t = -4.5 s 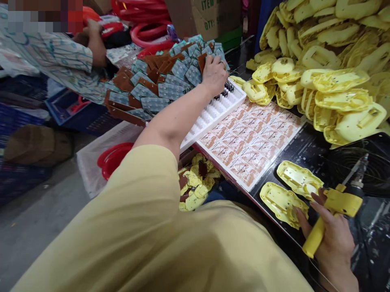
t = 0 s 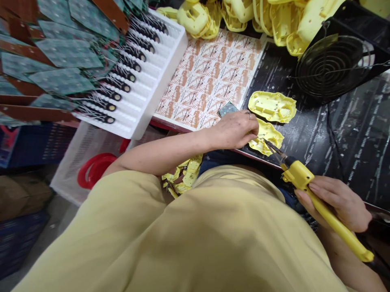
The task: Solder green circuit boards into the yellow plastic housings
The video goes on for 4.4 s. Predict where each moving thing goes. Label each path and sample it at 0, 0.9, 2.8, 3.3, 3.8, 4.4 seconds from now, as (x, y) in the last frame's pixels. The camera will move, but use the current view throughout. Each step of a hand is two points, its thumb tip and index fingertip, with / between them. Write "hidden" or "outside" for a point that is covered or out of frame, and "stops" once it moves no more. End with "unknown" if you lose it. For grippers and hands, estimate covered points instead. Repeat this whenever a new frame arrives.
yellow soldering gun: (307, 185) (304, 184) hidden hidden (337, 114) (336, 119)
green circuit board with wires: hidden hidden hidden (126, 14) (248, 117) (284, 123)
left hand: (253, 134)/(252, 137) (253, 133)/(251, 138) outside outside (308, 49)/(258, 75) unknown

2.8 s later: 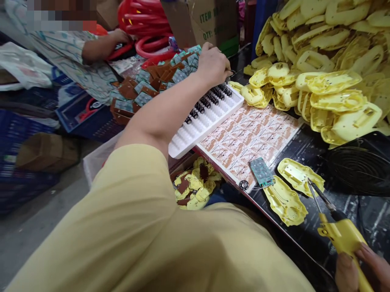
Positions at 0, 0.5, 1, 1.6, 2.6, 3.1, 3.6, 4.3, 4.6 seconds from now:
yellow soldering gun: hidden hidden (374, 223) (373, 232) (387, 239) outside (374, 238) (333, 184) (354, 215)
yellow plastic housing: (300, 177) (300, 177) (300, 177) (300, 177) (300, 177) (300, 177) (300, 177) (301, 175) (308, 190)
green circuit board with wires: hidden (216, 90) (286, 192) (320, 214) (310, 228) (309, 229) (306, 222) (273, 143) (274, 151)
left hand: (230, 73)/(228, 74) (237, 45)/(229, 55) (350, 176)/(302, 165) outside/(327, 199) (335, 228)/(338, 224) (323, 217)/(339, 227) (355, 230)/(335, 219) (295, 169)/(300, 174) (297, 178)/(298, 183)

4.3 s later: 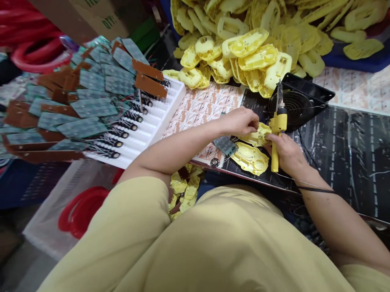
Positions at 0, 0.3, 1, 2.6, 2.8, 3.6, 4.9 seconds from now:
yellow soldering gun: (278, 130) (294, 145) hidden (299, 177) (297, 177) (306, 174) (312, 170)
yellow plastic housing: (257, 135) (266, 143) stops
green circuit board with wires: (224, 116) (229, 123) stops
left hand: (250, 131)/(255, 133) (255, 138)/(257, 142) (255, 139)/(256, 141) (256, 139)/(257, 141) (256, 139)/(256, 141) (258, 137)/(261, 139) (258, 138)/(260, 141)
right hand: (265, 145)/(262, 138) (272, 159)/(272, 154) unknown

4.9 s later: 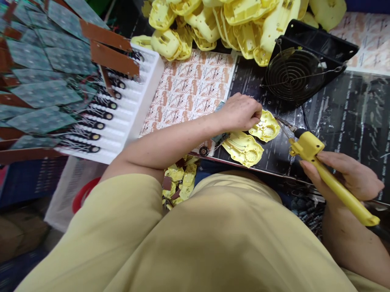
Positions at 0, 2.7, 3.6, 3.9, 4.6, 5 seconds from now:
yellow soldering gun: (314, 156) hidden (287, 143) (285, 144) (285, 144) (292, 146)
yellow plastic housing: hidden (227, 91) (227, 91) (225, 84) (237, 66) (237, 66)
yellow plastic housing: hidden (219, 126) (231, 133) (230, 108) (228, 110) (221, 101)
yellow plastic housing: hidden hidden (241, 139) (238, 135) (238, 135) (236, 127)
yellow plastic housing: hidden (243, 137) (252, 149) (252, 150) (252, 150) (260, 148)
left hand: (254, 120)/(256, 123) (232, 138)/(238, 114) (235, 145)/(252, 121) (228, 104)/(235, 103) (234, 117)/(238, 104) (222, 136)/(235, 133)

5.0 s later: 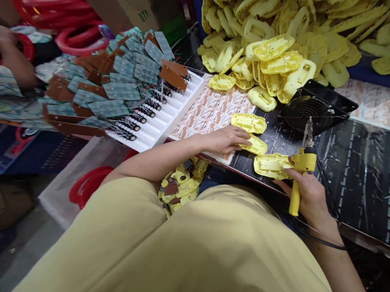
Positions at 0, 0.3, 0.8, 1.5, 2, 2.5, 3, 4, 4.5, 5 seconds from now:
yellow soldering gun: (302, 168) (315, 173) (324, 179) (284, 160) (298, 157) (295, 155) (291, 152) (299, 153) (312, 173) (309, 211)
yellow plastic housing: (253, 144) (250, 151) (252, 151) (257, 136) stops
yellow plastic housing: (273, 165) (283, 169) (288, 174) (257, 162) (258, 161) (258, 161) (258, 161) (263, 161) stops
green circuit board with wires: hidden hidden hidden hidden hidden (245, 147) (248, 163) hidden hidden hidden
left hand: (239, 149)/(251, 149) (236, 147)/(243, 155) (246, 170)/(248, 165) (246, 128)/(253, 117) (175, 71)/(182, 77) (245, 144)/(245, 141) (271, 144)/(264, 145) (257, 153)/(259, 156) (256, 152)/(257, 156) (254, 159)/(253, 162)
right hand: (279, 178)/(281, 169) (286, 183)/(293, 172) (290, 188)/(301, 178) (270, 169)/(268, 162) (272, 167)/(277, 155) unknown

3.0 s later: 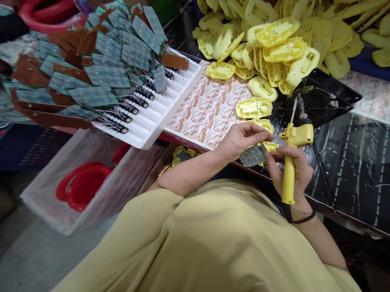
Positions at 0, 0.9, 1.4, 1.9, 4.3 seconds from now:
yellow soldering gun: (296, 144) (302, 145) (314, 164) (308, 201) (312, 204)
yellow plastic housing: (270, 148) (265, 153) (266, 161) stops
green circuit board with wires: (252, 156) hidden hidden hidden (227, 146)
left hand: (278, 135)/(267, 137) (259, 145)/(261, 149) (257, 145)/(258, 149) (255, 152)/(254, 155) (260, 154)/(258, 157)
right hand: (264, 153)/(273, 153) (272, 161)/(277, 152) (283, 172)/(286, 166) (297, 204)/(305, 194) (303, 208)/(314, 198)

